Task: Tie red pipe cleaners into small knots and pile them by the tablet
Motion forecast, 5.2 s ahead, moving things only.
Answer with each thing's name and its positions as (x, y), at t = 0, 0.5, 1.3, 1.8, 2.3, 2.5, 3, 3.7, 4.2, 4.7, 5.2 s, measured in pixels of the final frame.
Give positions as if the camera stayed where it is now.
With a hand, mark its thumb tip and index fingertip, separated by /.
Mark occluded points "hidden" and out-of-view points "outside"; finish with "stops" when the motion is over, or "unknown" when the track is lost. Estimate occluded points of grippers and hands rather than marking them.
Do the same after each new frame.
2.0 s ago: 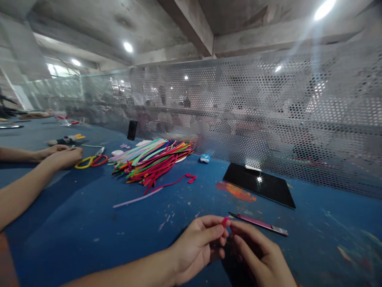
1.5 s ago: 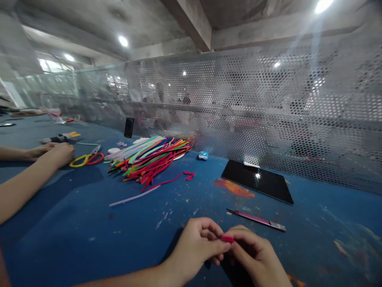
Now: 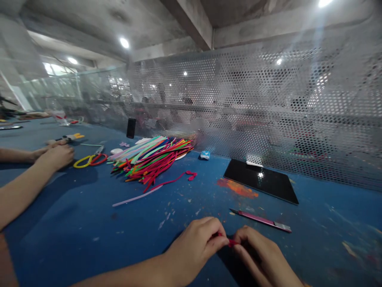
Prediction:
red pipe cleaner: (231, 242) (233, 249) (232, 245) (232, 242) (229, 244) (230, 241) (229, 249) (231, 242) (229, 238) (223, 228) (202, 187)
left hand: (227, 237)/(226, 248) (231, 240)/(225, 250) (232, 237)/(224, 248) (236, 243)/(231, 246) (229, 250)/(229, 246) (229, 245)/(228, 241) (227, 252)/(230, 249) (233, 246)/(228, 242) (232, 234)/(231, 238) (225, 226)/(224, 225) (200, 186)/(200, 186)
right hand: (236, 245)/(235, 253) (232, 256)/(228, 251) (234, 255)/(227, 245) (235, 253)/(229, 242) (235, 244)/(228, 230) (238, 236)/(234, 224) (239, 260)/(232, 247) (234, 241)/(233, 247) (232, 245)/(229, 253) (228, 228)/(230, 238) (196, 195)/(202, 197)

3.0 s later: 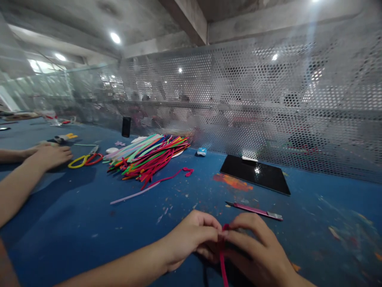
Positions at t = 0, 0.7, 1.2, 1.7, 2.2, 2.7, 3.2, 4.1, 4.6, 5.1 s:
red pipe cleaner: (223, 238) (225, 232) (223, 228) (218, 220) (197, 181) (197, 184) (200, 185) (202, 201) (202, 205) (202, 207)
left hand: (221, 240)/(224, 238) (227, 234)/(222, 232) (226, 224)/(226, 228) (220, 217)/(219, 217) (195, 180)/(195, 181) (196, 186)/(196, 190) (199, 191)/(198, 193) (202, 203)/(204, 205) (200, 208)/(204, 212) (202, 209)/(204, 212)
right hand: (232, 247)/(225, 236) (228, 230)/(227, 236) (226, 234)/(223, 242) (223, 219)/(225, 229) (191, 189)/(197, 191) (197, 192)/(198, 199) (200, 192)/(200, 199) (207, 195)/(204, 198) (214, 200)/(216, 205) (215, 200)/(216, 206)

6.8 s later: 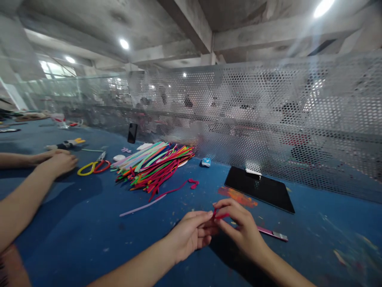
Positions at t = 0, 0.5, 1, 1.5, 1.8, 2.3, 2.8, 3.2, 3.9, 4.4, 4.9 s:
red pipe cleaner: (217, 215) (213, 223) (215, 232) (217, 231) (217, 226) (216, 228) (224, 230) (222, 234) (224, 235) (223, 243) (222, 238)
left hand: (214, 213)/(213, 216) (214, 220)/(205, 214) (216, 231)/(209, 219) (220, 230)/(210, 220) (219, 223)/(210, 216) (218, 227)/(214, 216) (218, 233)/(219, 233) (217, 260)/(222, 271) (215, 245)/(221, 255) (224, 248)/(214, 222) (222, 243)/(213, 225)
right hand: (219, 220)/(216, 223) (225, 222)/(220, 215) (224, 233)/(218, 222) (223, 234)/(217, 226) (224, 229)/(219, 221) (225, 232)/(217, 228) (224, 221)/(219, 240) (221, 238)/(219, 245) (223, 236)/(223, 242) (230, 242)/(226, 248) (225, 238)/(225, 244)

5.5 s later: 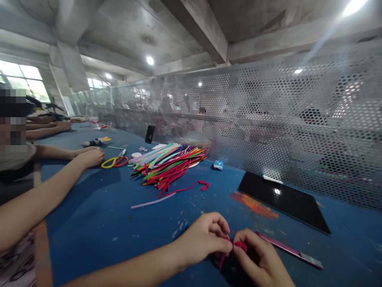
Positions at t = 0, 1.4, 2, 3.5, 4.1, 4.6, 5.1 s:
red pipe cleaner: (235, 246) (234, 233) (234, 236) (236, 233) (238, 233) (238, 234) (240, 248)
left hand: (233, 250)/(229, 237) (231, 241)/(231, 243) (227, 245)/(230, 250) (234, 239)/(237, 237) (233, 238)/(237, 239) (235, 238)/(236, 237) (245, 257)/(244, 251)
right hand: (234, 245)/(237, 254) (242, 235)/(238, 238) (242, 239)/(236, 241) (239, 231)/(241, 236) (239, 228)/(241, 234) (243, 228)/(244, 233) (246, 253)/(241, 248)

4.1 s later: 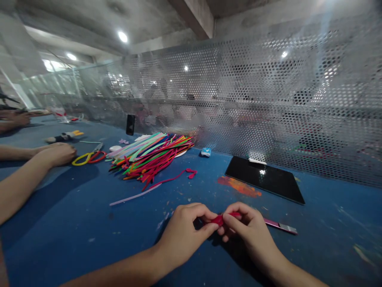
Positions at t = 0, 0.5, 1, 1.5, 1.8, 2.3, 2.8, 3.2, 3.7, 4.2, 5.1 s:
red pipe cleaner: (221, 219) (220, 221) (221, 236) (217, 216) (220, 221) (217, 221) (219, 228) (218, 222) (219, 222) (220, 219) (217, 216)
left hand: (216, 225)/(220, 225) (218, 225)/(219, 223) (225, 244)/(225, 238) (217, 212)/(219, 212) (222, 219)/(218, 218) (216, 218)/(216, 216) (220, 229)/(217, 227) (220, 226)/(217, 223) (221, 224)/(216, 218) (221, 220)/(219, 219) (220, 220)/(215, 218)
right hand: (222, 214)/(224, 220) (225, 214)/(226, 219) (227, 240)/(223, 234) (225, 219)/(222, 218) (225, 217)/(227, 206) (223, 222)/(220, 213) (228, 232)/(217, 218) (224, 225)/(218, 227) (224, 224)/(221, 230) (231, 223)/(226, 220) (227, 223)/(224, 223)

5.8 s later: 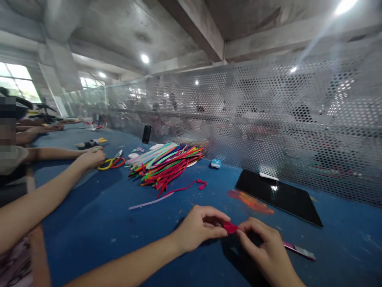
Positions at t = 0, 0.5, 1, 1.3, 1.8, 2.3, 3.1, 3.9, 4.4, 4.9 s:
red pipe cleaner: (230, 228) (233, 246) (229, 243) (227, 242) (228, 248) (233, 249) (231, 233) (231, 235) (238, 224) (237, 228)
left hand: (230, 234)/(231, 224) (234, 239)/(233, 242) (233, 249)/(232, 249) (230, 248)/(229, 245) (228, 254)/(228, 257) (233, 249)/(237, 256) (232, 234)/(233, 233) (232, 226)/(232, 226) (239, 237)/(237, 237) (233, 234)/(233, 244)
right hand: (239, 231)/(239, 240) (242, 248)/(235, 246) unknown

